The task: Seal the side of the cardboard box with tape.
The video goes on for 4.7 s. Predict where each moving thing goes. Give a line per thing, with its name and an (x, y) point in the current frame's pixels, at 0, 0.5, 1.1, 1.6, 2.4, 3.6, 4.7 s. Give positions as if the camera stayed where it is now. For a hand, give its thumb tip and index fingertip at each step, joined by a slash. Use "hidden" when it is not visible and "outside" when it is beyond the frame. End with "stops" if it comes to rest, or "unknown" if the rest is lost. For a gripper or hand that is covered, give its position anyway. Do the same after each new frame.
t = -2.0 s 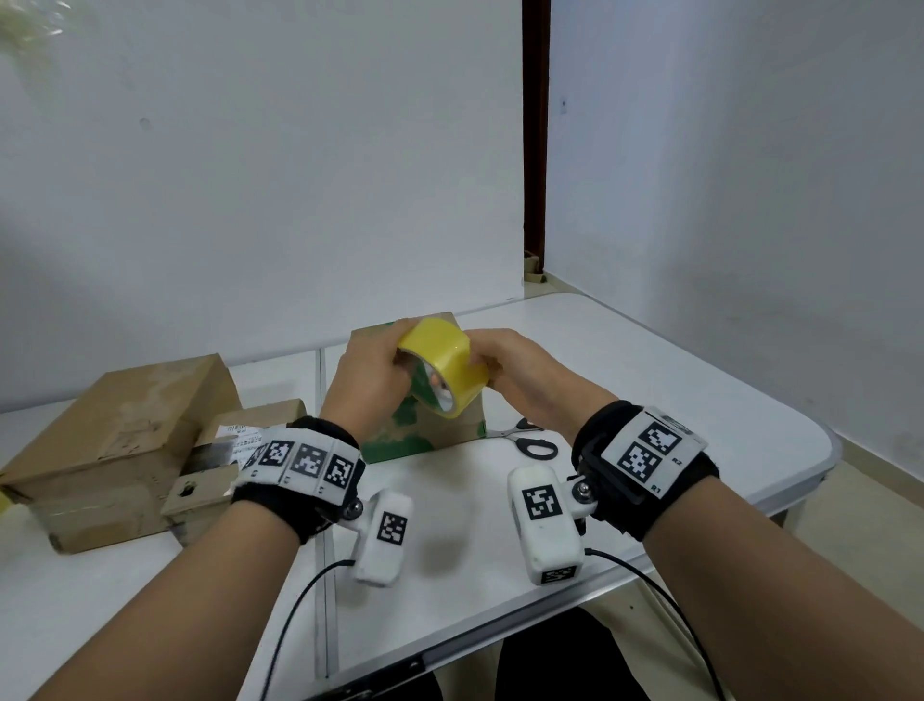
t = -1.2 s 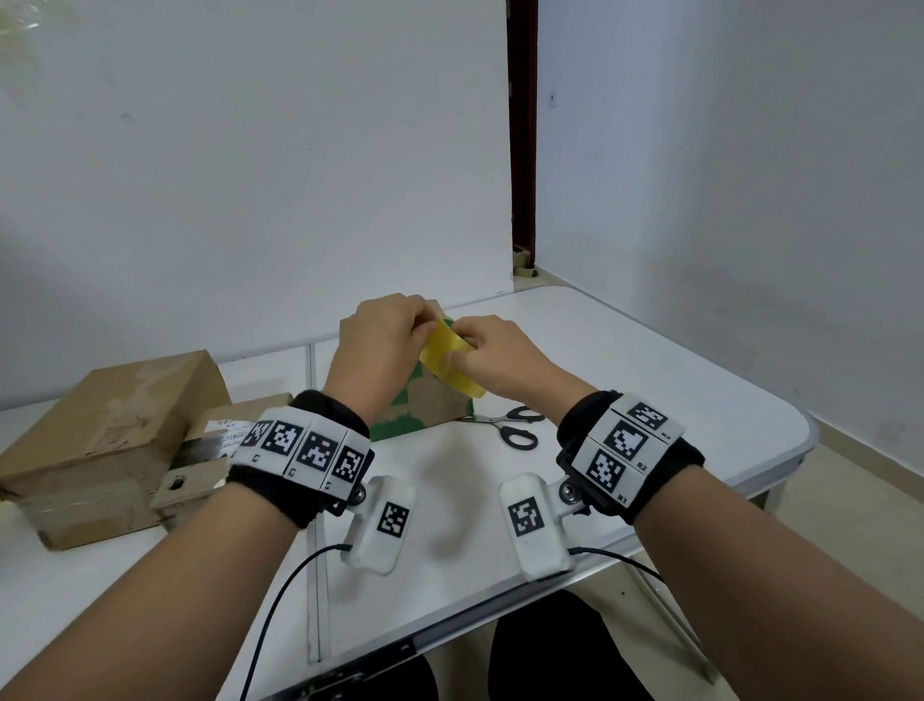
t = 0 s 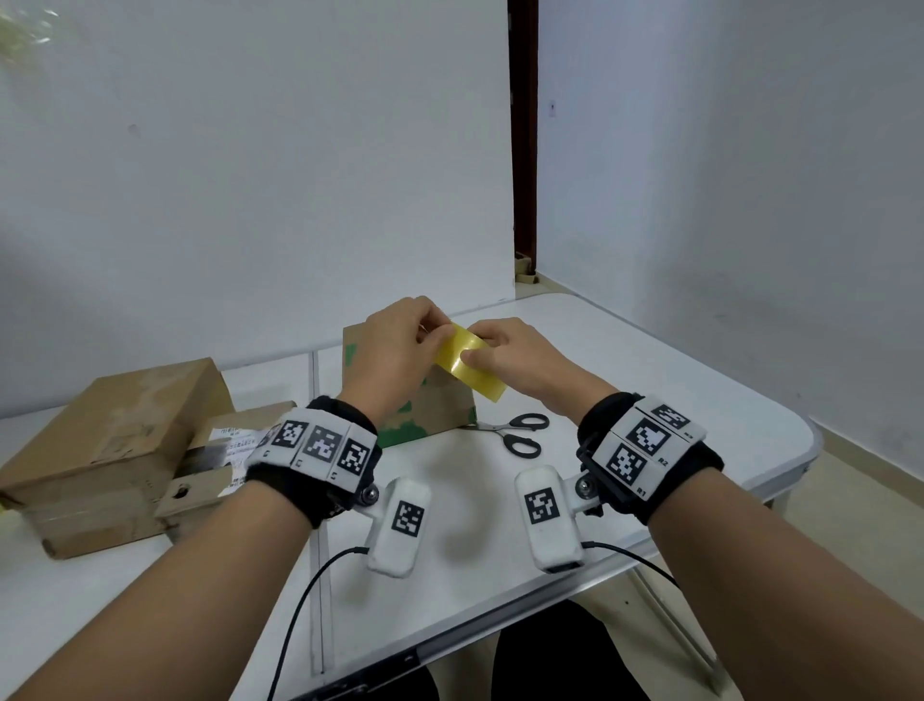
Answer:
yellow tape roll: (469, 361) (492, 374) (505, 398) (506, 410) (481, 383) (494, 441) (492, 444)
cardboard box with green patches: (416, 390) (416, 390) (405, 384) (414, 413) (414, 413) (411, 412) (386, 416)
left hand: (446, 324)/(448, 329) (460, 328)/(462, 337) (443, 378)/(423, 348) (470, 340)/(460, 360) (425, 312)/(426, 340) (419, 355)/(383, 341) (440, 408)/(429, 364)
right hand: (466, 353)/(456, 354) (467, 343)/(469, 321) (480, 347)/(479, 355) (477, 349)/(475, 367) (473, 327)/(468, 343) (477, 385)/(488, 396) (465, 394)/(478, 407)

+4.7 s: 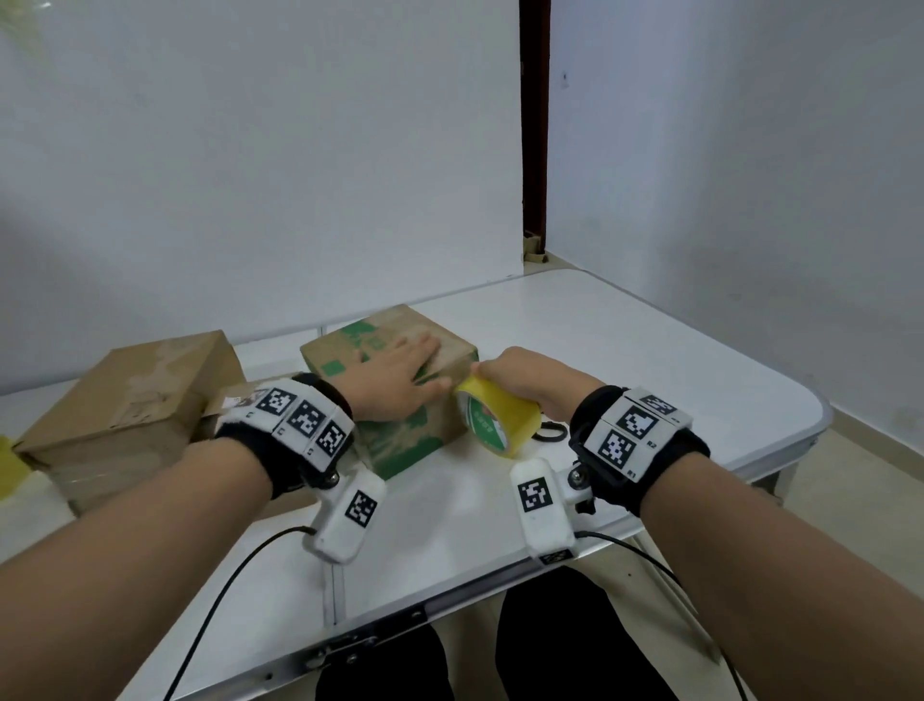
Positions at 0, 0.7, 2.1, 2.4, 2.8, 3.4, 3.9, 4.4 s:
yellow tape roll: (498, 415) (491, 379) (448, 258) (472, 317) (477, 362) (476, 355) (472, 356) (479, 380)
cardboard box with green patches: (394, 386) (391, 380) (411, 364) (411, 364) (410, 360) (413, 351) (400, 351) (404, 356)
left hand: (447, 378)/(436, 336) (430, 372)/(421, 320) (431, 311)/(401, 285) (426, 302)/(402, 270) (432, 307)/(401, 274) (460, 276)/(442, 286) (446, 286)/(448, 273) (442, 289)/(447, 276)
right hand: (472, 364)/(484, 378) (461, 322)/(461, 343) (447, 203)/(429, 232) (462, 261)/(445, 291) (473, 311)/(452, 337) (464, 310)/(448, 336) (463, 314)/(446, 339) (461, 336)/(449, 370)

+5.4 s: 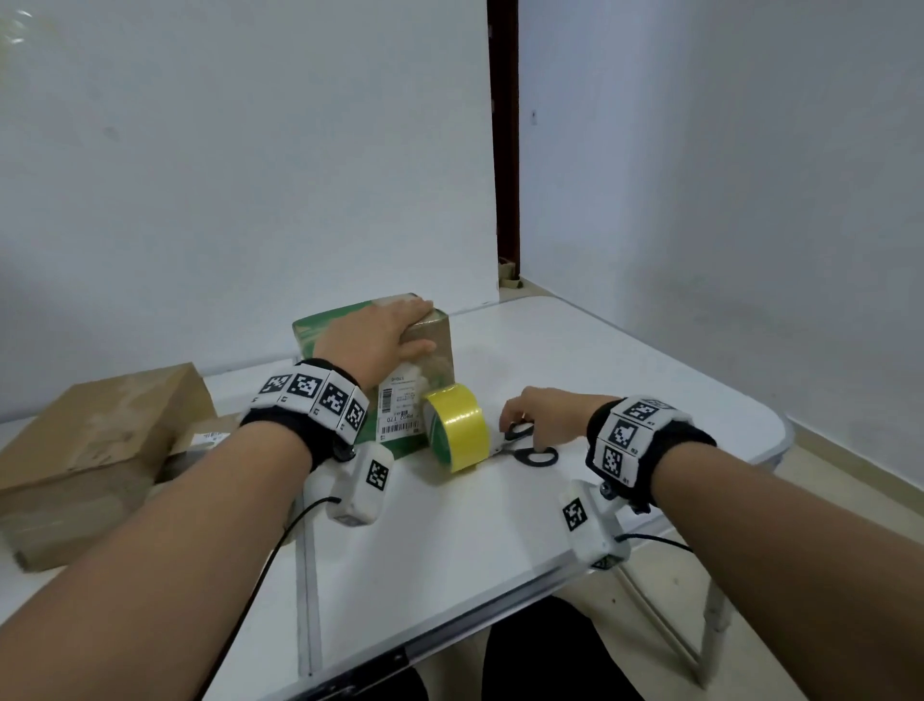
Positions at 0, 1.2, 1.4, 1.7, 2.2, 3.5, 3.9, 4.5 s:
yellow tape roll: (456, 428) (456, 428) (456, 428) (456, 428) (405, 436) (402, 447) (396, 452) (384, 453)
black-handled scissors: (514, 447) (404, 288) (396, 293) (389, 298) (379, 317) (440, 335) (477, 371) (423, 362)
left hand: (434, 342)/(430, 307) (416, 353)/(422, 312) (401, 357)/(421, 316) (345, 326)/(356, 327) (414, 395)/(412, 389) (403, 386)/(412, 387) (402, 388)/(411, 390) (395, 390)/(404, 391)
right hand: (544, 440)/(506, 430) (412, 332)/(411, 299) (408, 334)/(406, 298) (407, 332)/(407, 300) (413, 340)/(408, 307) (443, 352)/(454, 357) (479, 393)/(481, 396) (425, 383)/(445, 384)

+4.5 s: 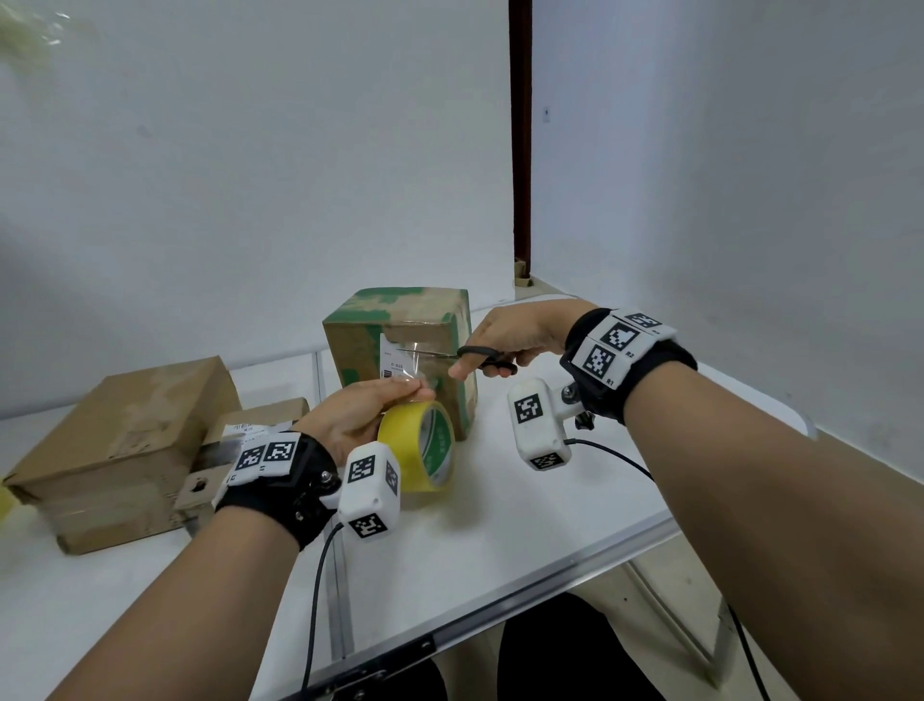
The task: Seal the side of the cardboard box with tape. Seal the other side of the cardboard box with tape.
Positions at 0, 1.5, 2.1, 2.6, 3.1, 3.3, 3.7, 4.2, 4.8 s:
yellow tape roll: (416, 445) (371, 464) (376, 490) (357, 464) stops
cardboard box with green patches: (403, 357) (403, 357) (403, 357) (403, 357) (422, 344) (418, 346) (422, 349) (419, 344) (442, 320)
black-handled scissors: (461, 356) (480, 385) (543, 427) (554, 407) stops
left hand: (421, 384)/(429, 385) (405, 423)/(408, 419) (406, 461)/(420, 447) (394, 338)/(383, 361) (396, 300)/(403, 294) (397, 296)/(403, 294) (393, 304)/(401, 295) (443, 345)/(395, 307) (411, 285)/(390, 281)
right hand: (452, 377)/(471, 379) (489, 398)/(479, 395) (567, 440)/(552, 418) (494, 288)/(483, 284) (417, 324)/(427, 300) (426, 349)/(426, 298) (439, 365)/(420, 303) (485, 330)/(479, 296) (453, 313)/(458, 266)

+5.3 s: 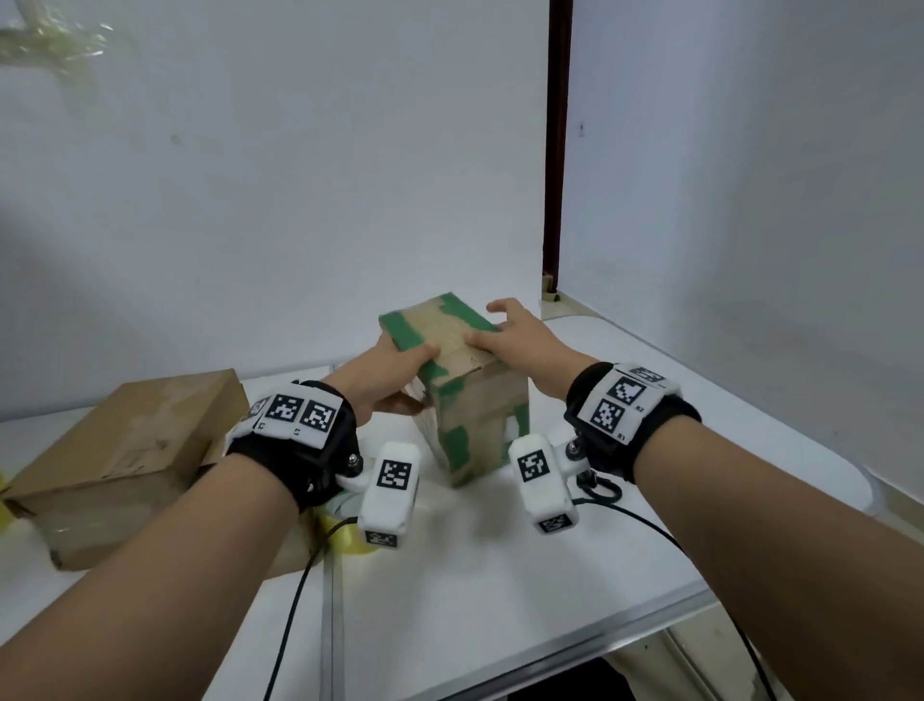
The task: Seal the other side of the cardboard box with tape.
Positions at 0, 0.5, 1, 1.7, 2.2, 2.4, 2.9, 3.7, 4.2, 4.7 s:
yellow tape roll: (351, 523) (351, 523) (351, 523) (361, 480) (408, 334) (444, 319) (495, 298) (483, 317) (485, 309) (497, 296)
cardboard box with green patches: (456, 387) (469, 399) (475, 406) (473, 410) (472, 418) stops
left hand: (436, 339)/(428, 337) (451, 353)/(441, 342) (413, 393)/(390, 385) (395, 423)/(389, 430) (407, 278)/(418, 282) (431, 257)/(437, 265) (421, 300)/(417, 288) (414, 262)/(408, 290) (428, 239)/(420, 259) (372, 259)/(366, 263)
right hand: (460, 332)/(484, 306) (480, 351)/(491, 340) (476, 348)/(482, 341) (477, 345)/(479, 345) (449, 257)/(441, 272) (439, 253)/(425, 269) (491, 249)/(481, 255) (462, 269)/(456, 280) (449, 247)/(454, 261) (465, 240)/(476, 260)

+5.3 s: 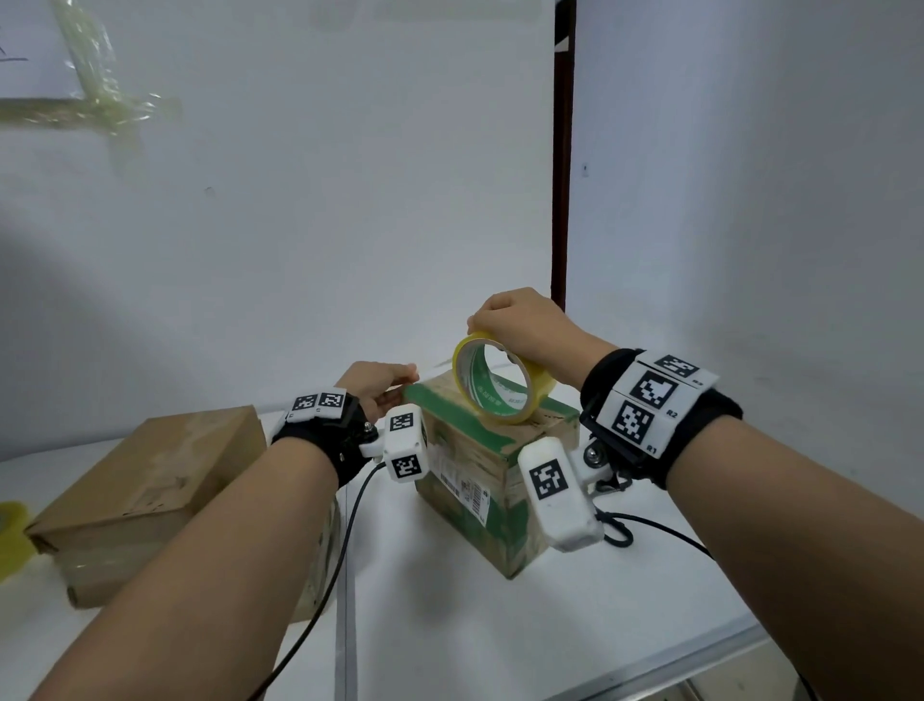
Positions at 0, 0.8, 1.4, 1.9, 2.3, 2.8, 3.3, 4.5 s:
yellow tape roll: (502, 376) (501, 377) (502, 376) (502, 372) (493, 366) (485, 365) (512, 403) (535, 472)
cardboard box with green patches: (487, 470) (480, 466) (483, 470) (483, 467) (480, 469) (481, 445) (484, 449) (461, 436)
left hand: (416, 372)/(415, 376) (400, 400)/(404, 412) (419, 368)/(426, 398) (420, 356)/(410, 395) (503, 466)/(444, 405) (483, 443)/(449, 387) (491, 441)/(452, 391) (440, 350)/(431, 359)
right hand: (475, 322)/(479, 338) (479, 328)/(490, 343) (480, 332)/(479, 331) (478, 328)/(481, 338) (465, 313)/(473, 331) (478, 322)/(476, 347) (499, 337)/(505, 365) (518, 423)/(511, 449)

